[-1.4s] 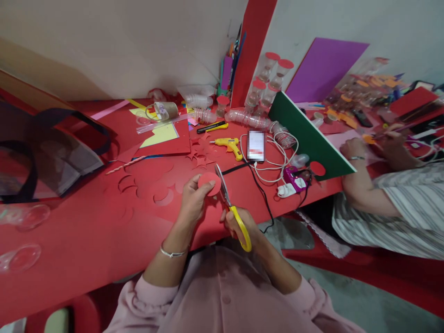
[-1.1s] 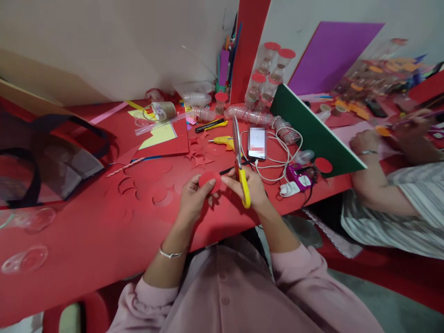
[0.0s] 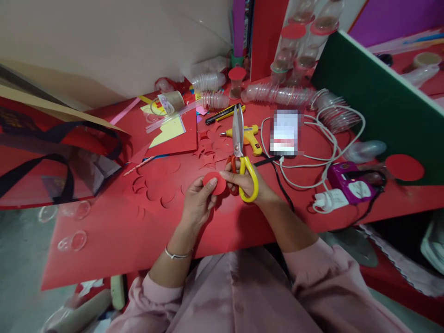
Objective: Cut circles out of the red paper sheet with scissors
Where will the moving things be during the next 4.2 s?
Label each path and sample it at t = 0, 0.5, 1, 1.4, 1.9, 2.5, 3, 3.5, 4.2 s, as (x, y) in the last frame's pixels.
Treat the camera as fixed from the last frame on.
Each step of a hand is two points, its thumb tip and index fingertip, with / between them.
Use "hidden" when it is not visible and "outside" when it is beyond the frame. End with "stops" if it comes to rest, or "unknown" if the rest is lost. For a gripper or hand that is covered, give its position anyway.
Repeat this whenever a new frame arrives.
yellow-handled scissors: (239, 155) (234, 158) (235, 158) (234, 159) (229, 164) (236, 198) (237, 232) (238, 229) (234, 231)
red paper circle: (214, 183) (210, 182) (215, 185) (218, 187) (206, 180) (198, 183) (209, 194) (212, 196) (208, 197)
left hand: (218, 178)/(214, 183) (214, 177)/(210, 182) (219, 181)/(214, 182) (222, 183)/(219, 185) (208, 176)/(203, 182) (202, 177)/(197, 180) (212, 188)/(212, 193) (216, 191)/(218, 194) (213, 191)/(213, 194)
right hand: (219, 172)/(227, 177) (218, 176)/(224, 180) (220, 176)/(226, 179) (220, 173)/(229, 180) (218, 175)/(227, 187) (240, 203)/(226, 218) (234, 244)/(240, 263) (235, 243)/(236, 257) (232, 244)/(238, 254)

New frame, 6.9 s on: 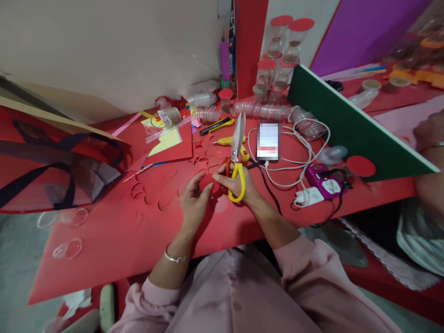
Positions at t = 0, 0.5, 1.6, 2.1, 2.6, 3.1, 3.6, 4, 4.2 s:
yellow-handled scissors: (235, 160) (238, 158) (233, 162) (233, 162) (237, 162) (233, 216) (237, 212) stops
red paper circle: (209, 184) (210, 183) (203, 184) (203, 185) (199, 180) (198, 187) (216, 179) stops
left hand: (213, 184)/(204, 174) (212, 182)/(206, 183) (205, 179)/(205, 184) (209, 180)/(208, 185) (203, 179)/(198, 185) (201, 182)/(202, 189) (218, 176)/(216, 183) (222, 176)/(217, 185) (219, 177)/(213, 187)
right hand: (213, 175)/(219, 176) (214, 174)/(221, 174) (210, 179)/(217, 180) (211, 178)/(218, 179) (220, 168)/(225, 173) (227, 224)/(233, 240) unknown

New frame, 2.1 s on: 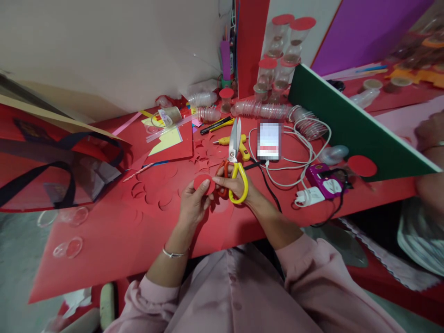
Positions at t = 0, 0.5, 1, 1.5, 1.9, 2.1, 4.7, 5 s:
yellow-handled scissors: (234, 161) (238, 161) (234, 216) (238, 211) (240, 208) (238, 208) (251, 199) (240, 211)
red paper circle: (204, 184) (200, 180) (199, 186) (217, 178) (219, 180) (216, 181) (217, 185) (216, 186)
left hand: (210, 180)/(209, 185) (203, 178)/(199, 184) (202, 181)/(203, 188) (219, 175)/(216, 183) (223, 176)/(218, 184) (220, 176)/(214, 186) (225, 181)/(219, 186) (223, 181)/(220, 185)
right hand: (212, 177)/(219, 178) (221, 168)/(226, 172) (228, 223)/(234, 240) unknown

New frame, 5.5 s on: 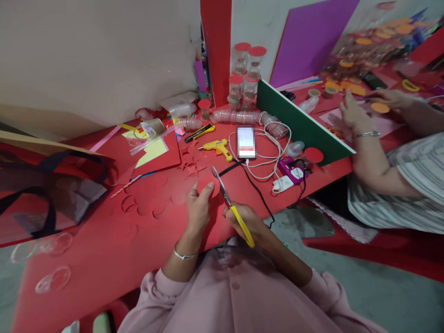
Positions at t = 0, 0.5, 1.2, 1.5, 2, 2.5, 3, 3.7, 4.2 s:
yellow-handled scissors: (230, 205) (230, 205) (230, 205) (231, 205) (252, 173) (252, 170) (256, 169) (240, 202) hidden
red paper circle: (208, 187) (207, 187) (208, 186) (209, 186) (222, 190) (226, 188) (223, 185) (214, 188) (215, 188)
left hand: (213, 183)/(212, 185) (211, 183)/(211, 185) (212, 183)/(212, 185) (212, 183)/(212, 184) (229, 188)/(228, 189) (230, 189)/(223, 176) (225, 184)/(219, 177) (220, 184)/(215, 186) (221, 186)/(218, 188)
right hand: (225, 211)/(231, 219) (225, 211)/(228, 220) (225, 211)/(231, 219) (226, 211)/(235, 219) (228, 185)/(234, 184) (229, 179)/(235, 179) (230, 177)/(233, 178) (237, 207)/(237, 221) unknown

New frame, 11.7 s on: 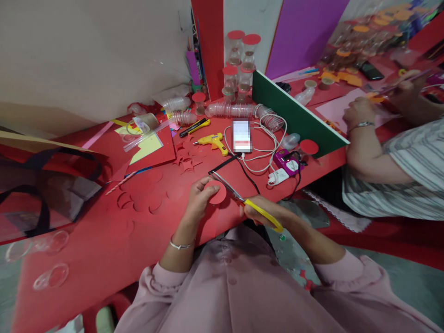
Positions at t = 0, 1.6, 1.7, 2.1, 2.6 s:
yellow-handled scissors: (243, 200) (244, 196) (244, 191) (242, 167) (241, 167)
left hand: (220, 187)/(215, 190) (221, 185)/(216, 188) (221, 185)/(216, 188) (227, 186)/(223, 191) (227, 187)/(224, 191)

